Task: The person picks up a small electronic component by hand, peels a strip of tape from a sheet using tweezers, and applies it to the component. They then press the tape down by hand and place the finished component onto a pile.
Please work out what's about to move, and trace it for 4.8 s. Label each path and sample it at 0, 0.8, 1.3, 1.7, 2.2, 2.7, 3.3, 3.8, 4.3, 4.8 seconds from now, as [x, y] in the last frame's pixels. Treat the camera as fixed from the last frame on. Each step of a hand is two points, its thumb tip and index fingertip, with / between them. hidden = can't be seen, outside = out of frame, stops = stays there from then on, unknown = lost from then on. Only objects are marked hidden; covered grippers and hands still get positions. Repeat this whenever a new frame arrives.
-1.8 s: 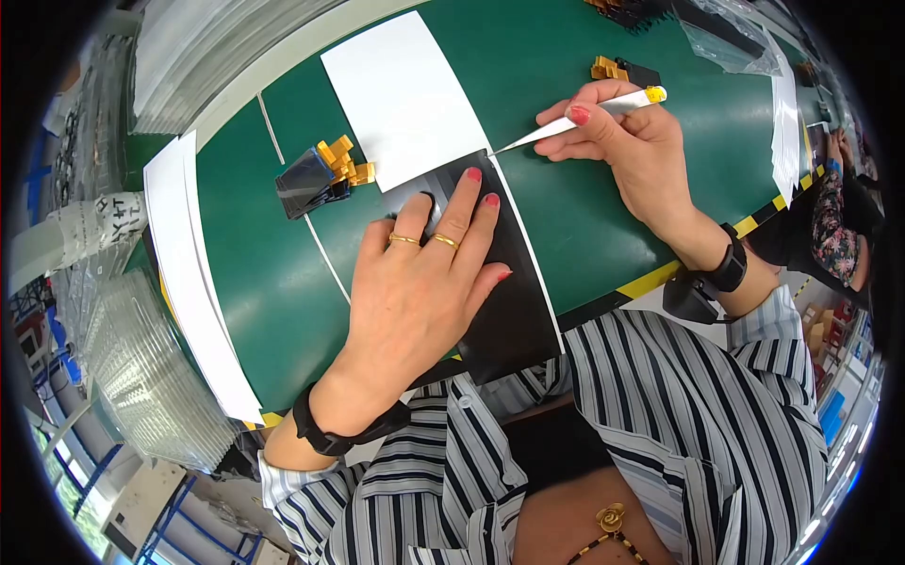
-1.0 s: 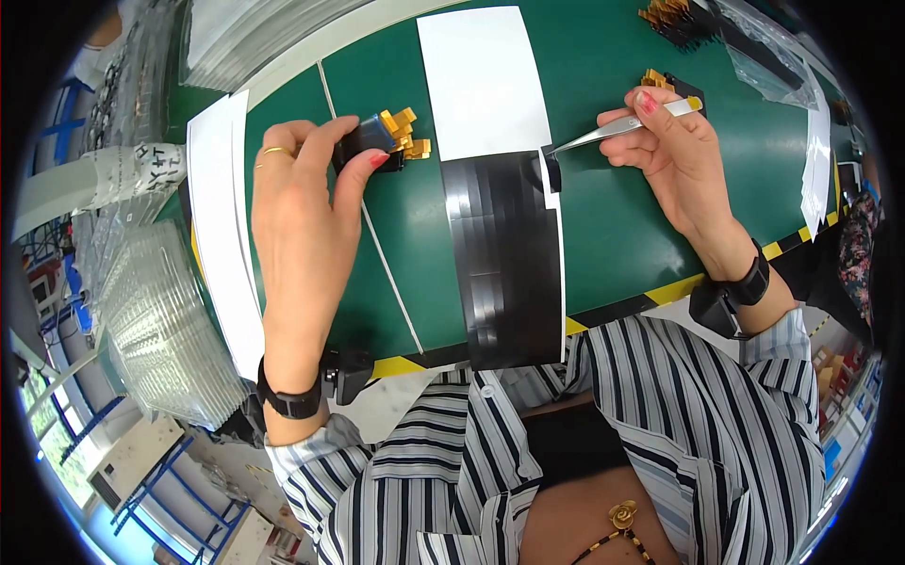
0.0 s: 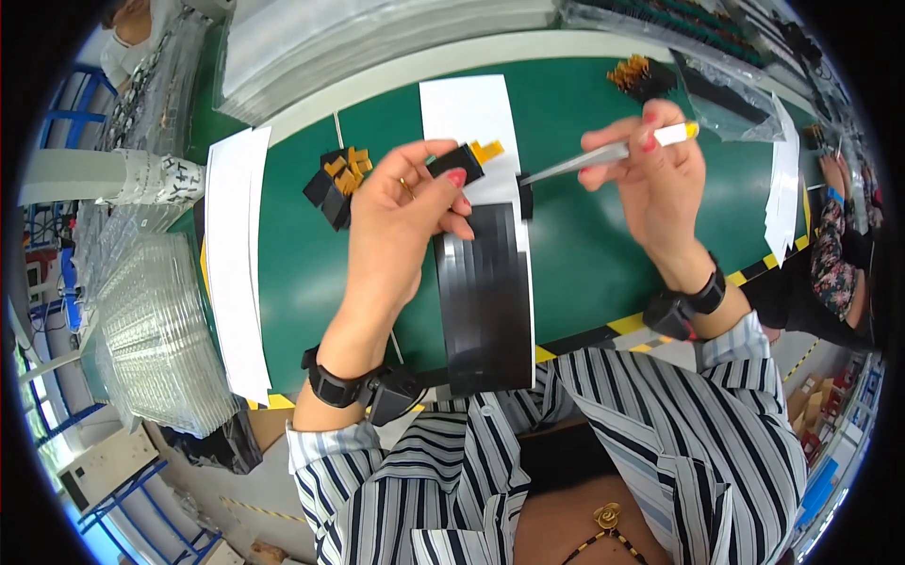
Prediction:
metal tweezers with yellow end: [611, 153] [589, 149] [583, 142] [582, 138] [664, 144] [596, 146] [589, 134] [603, 144] [597, 211] [600, 197]
black component with orange ribbon: [460, 162] [481, 180] [482, 182] [488, 187] [499, 195] [467, 171] [487, 183] [506, 212] [495, 181] [529, 183]
black tape strip: [526, 198] [508, 190] [507, 190] [508, 190] [583, 136] [509, 199] [507, 187] [526, 219] [497, 170] [521, 175]
left hand: [456, 173]/[456, 147] [479, 191]/[478, 165] [478, 190]/[479, 165] [483, 193]/[484, 169] [498, 203]/[500, 181] [463, 177]/[462, 153] [478, 189]/[481, 164] [494, 213]/[502, 190] [486, 192]/[470, 190] [478, 199]/[468, 186]
right hand: [657, 135]/[640, 119] [626, 127]/[617, 122] [610, 119]/[600, 119] [608, 116]/[600, 116] [688, 126]/[666, 103] [634, 118]/[605, 118] [624, 116]/[595, 112] [636, 120]/[609, 111] [548, 191]/[540, 172] [555, 182]/[550, 170]

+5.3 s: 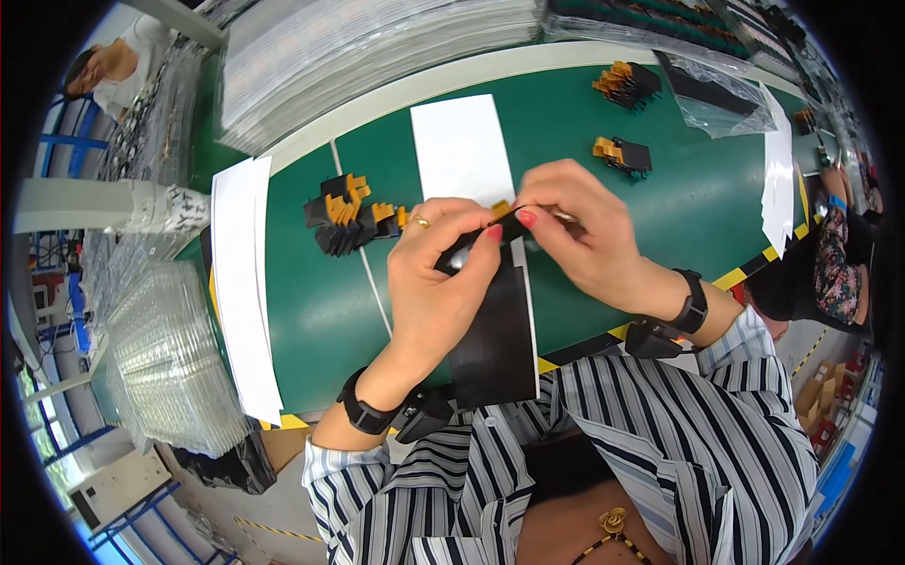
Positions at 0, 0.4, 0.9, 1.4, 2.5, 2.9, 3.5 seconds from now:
metal tweezers with yellow end: [566, 219] [571, 206] [576, 193] [567, 194] [577, 185] [590, 165] [577, 157]
black component with orange ribbon: [506, 225] [624, 153] stops
black component with orange ribbon: hidden hidden hidden hidden [292, 214] [427, 176] [476, 207]
black tape strip: hidden hidden [507, 242] [502, 237] [513, 243] [505, 242] [501, 215]
left hand: [486, 234]/[489, 216] [498, 244]/[493, 202] [484, 303]/[473, 266] [485, 304]/[473, 265] [289, 219]/[282, 198] [425, 186]/[429, 163] [470, 211]/[478, 186]
right hand: [529, 214]/[526, 206] [645, 134]/[637, 135] [579, 174]/[563, 185] [577, 170]/[558, 181] [597, 149]/[578, 161] [618, 143]/[612, 120] [592, 139]/[597, 124]

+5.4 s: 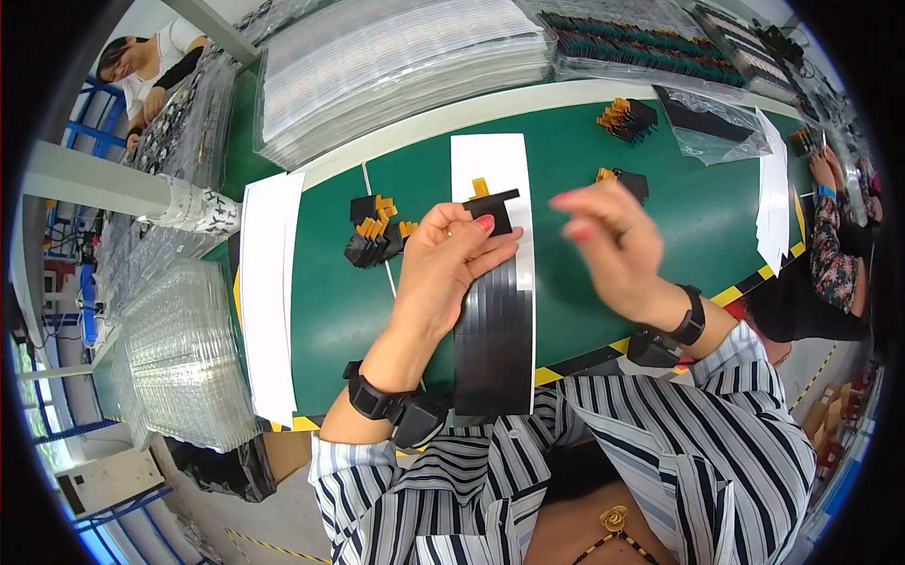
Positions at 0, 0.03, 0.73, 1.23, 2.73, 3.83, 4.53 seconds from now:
metal tweezers with yellow end: hidden hidden [578, 204] [572, 204] [575, 201] [579, 230] [579, 231]
black component with orange ribbon: [488, 213] [490, 212] [497, 224] [506, 233] [496, 227] [517, 231] [521, 233]
black tape strip: [492, 201] [491, 198] [502, 212] [508, 220] [498, 211] [512, 226] [519, 227]
left hand: [491, 226]/[486, 218] [490, 224]/[482, 217] [493, 228]/[485, 221] [503, 231]/[497, 227] [493, 229]/[485, 224] [517, 242]/[501, 226] [506, 239]/[504, 229]
right hand: [582, 207]/[578, 190] [558, 227]/[549, 212] [535, 220]/[527, 216] [530, 218]/[525, 225] [537, 211]/[526, 217] [538, 229]/[531, 216] [540, 226]/[532, 217]

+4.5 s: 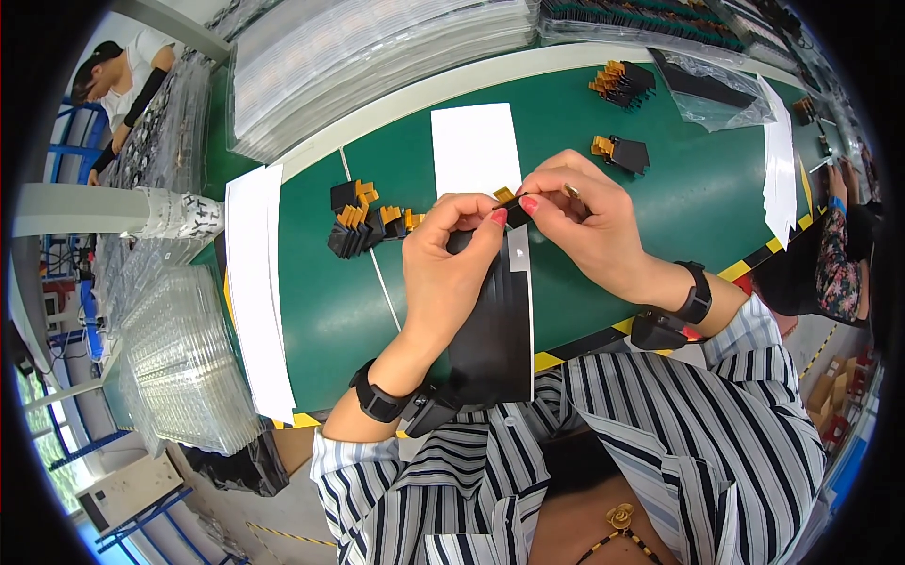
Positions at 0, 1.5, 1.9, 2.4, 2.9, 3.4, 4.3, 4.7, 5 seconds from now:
metal tweezers with yellow end: [577, 206] [574, 192] [580, 194] [584, 200] [598, 176] [579, 164] [575, 160] [575, 155] [576, 152]
black component with orange ribbon: [513, 210] [628, 147] stops
black component with orange ribbon: hidden [348, 195] [348, 195] [340, 195] [444, 189] [472, 200] [474, 203] [485, 210] [488, 213]
black tape strip: hidden [511, 246] [515, 240] [520, 258] [506, 236] [496, 213] [498, 210] [505, 216] [503, 217]
left hand: [497, 218]/[495, 207] [493, 305]/[486, 259] [494, 301]/[489, 259] [335, 193]/[331, 174] [438, 195]/[436, 175] [466, 209]/[463, 182] [466, 209]/[463, 186] [479, 216]/[475, 193] [480, 216]/[479, 196]
right hand: [534, 202]/[524, 193] [581, 170]/[563, 184] [589, 165]/[569, 181] [600, 164]/[579, 183] [636, 153]/[623, 133] [607, 140]/[603, 136] [603, 132]/[597, 131] unknown

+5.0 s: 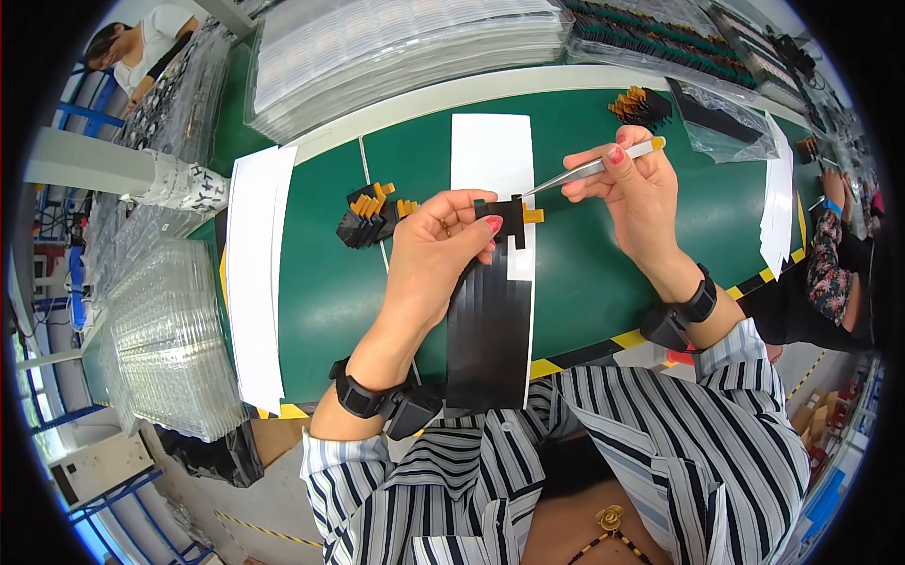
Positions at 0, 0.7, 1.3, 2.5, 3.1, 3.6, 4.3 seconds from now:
metal tweezers with yellow end: [594, 168] [591, 226] [601, 223] [650, 220] [581, 204] [590, 209] [594, 202]
black component with orange ribbon: [502, 218] [509, 209] [538, 212] hidden hidden hidden hidden
black tape strip: [518, 223] [512, 198] [531, 205] hidden hidden hidden hidden
left hand: [496, 220]/[496, 200] [502, 221]/[489, 216] [503, 226]/[495, 216] [487, 295]/[488, 261] [492, 307]/[486, 275] [349, 201]/[349, 182] [352, 208]/[346, 192]
right hand: [621, 145]/[615, 145] [555, 216]/[543, 202] [559, 216]/[552, 210] [643, 193]/[625, 194] [588, 186]/[568, 194] [601, 185]/[579, 193] [598, 181]/[581, 184]

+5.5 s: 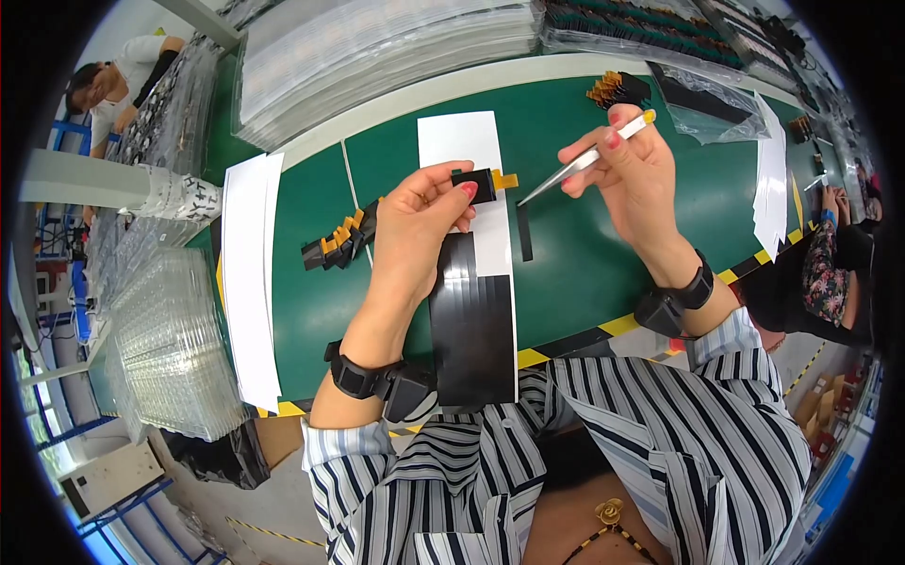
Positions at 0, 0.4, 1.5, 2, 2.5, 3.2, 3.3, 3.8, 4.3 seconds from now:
metal tweezers with yellow end: [587, 157] [579, 146] [578, 197] [580, 189] [566, 205] [624, 163] [623, 158] [545, 184] [555, 190]
black component with orange ribbon: [477, 185] [495, 199] [494, 183] [522, 184] [518, 203] [623, 160] stops
black tape strip: [525, 232] [513, 206] [491, 172] [513, 176] [512, 197] hidden hidden hidden hidden
left hand: [471, 188]/[472, 166] [486, 201]/[489, 179] [490, 198]/[474, 192] [496, 201]/[485, 197] [505, 212]/[503, 199] [495, 214]/[494, 185] [491, 214]/[490, 186] [476, 303]/[461, 266] [401, 273]/[394, 241]
right hand: [618, 128]/[610, 125] [596, 122]/[594, 125] [537, 190]/[530, 173] [538, 188]/[535, 179] [533, 198]/[533, 191] [619, 162]/[618, 141] [618, 160]/[619, 138] [539, 173]/[525, 185] [562, 157]/[541, 176]

